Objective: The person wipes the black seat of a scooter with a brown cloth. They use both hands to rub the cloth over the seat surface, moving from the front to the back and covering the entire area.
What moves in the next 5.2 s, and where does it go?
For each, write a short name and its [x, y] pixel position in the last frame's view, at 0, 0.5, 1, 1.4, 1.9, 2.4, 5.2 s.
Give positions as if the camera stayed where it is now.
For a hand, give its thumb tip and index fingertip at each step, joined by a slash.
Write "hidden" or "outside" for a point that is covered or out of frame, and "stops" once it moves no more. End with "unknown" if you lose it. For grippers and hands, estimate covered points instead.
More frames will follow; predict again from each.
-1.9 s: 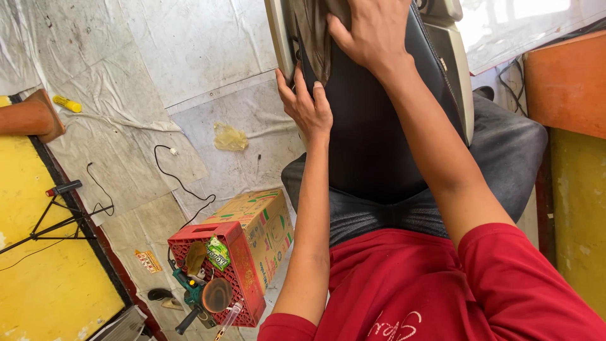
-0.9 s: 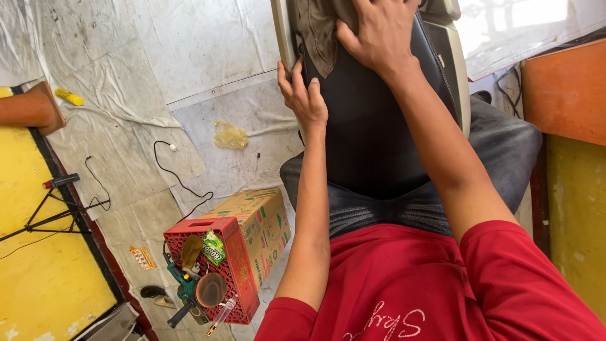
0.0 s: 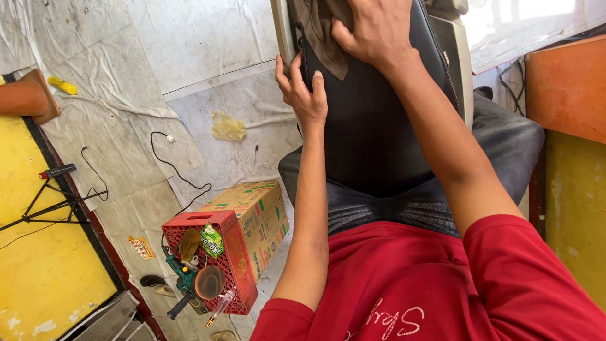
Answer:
brown cloth: hidden [357, 72] [349, 57] [343, 45] [332, 17] [329, 38] [353, 63]
left hand: [318, 72]/[300, 53] [316, 72]/[301, 53] [316, 74]/[300, 52] [314, 73]/[297, 50] [306, 77]/[299, 52] [300, 76]/[299, 58] unknown

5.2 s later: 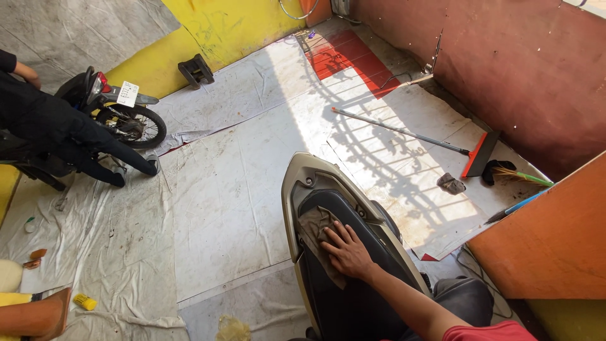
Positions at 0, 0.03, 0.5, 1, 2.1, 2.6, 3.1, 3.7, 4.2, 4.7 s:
brown cloth: [323, 239] [322, 239] [317, 219] [326, 240] [327, 235] [318, 218] [326, 234] [318, 214] [325, 222] [317, 206]
right hand: [331, 257]/[323, 242] [331, 257]/[323, 242] [319, 232]/[313, 218] [335, 258]/[328, 243] [335, 255]/[328, 240] [323, 229]/[317, 215] [336, 254]/[329, 241] [326, 231]/[320, 218] [340, 244]/[327, 229] [325, 217]/[311, 203]

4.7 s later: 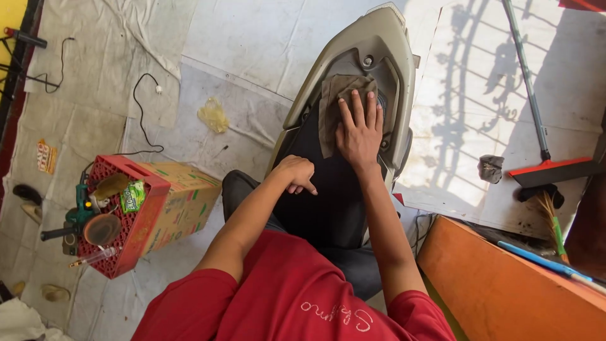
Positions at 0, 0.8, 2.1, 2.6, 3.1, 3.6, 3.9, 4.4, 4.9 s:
brown cloth: [346, 106] [327, 105] [302, 145] [307, 140] [303, 145] [293, 161] [301, 137] [283, 186] [288, 158]
left hand: [314, 194]/[294, 190] [314, 191]/[296, 187] [306, 187]/[293, 187] [308, 188]/[292, 188] [303, 246]/[288, 230] [292, 239]/[267, 235] [291, 237]/[268, 232] [283, 250]/[265, 241] [280, 277]/[263, 270]
right hand: [343, 125]/[342, 98] [332, 124]/[319, 101] [318, 162]/[299, 149] [321, 152]/[305, 134] [312, 162]/[296, 141] [307, 168]/[286, 157] [308, 144]/[290, 127] [301, 197]/[280, 187] [299, 169]/[281, 152]

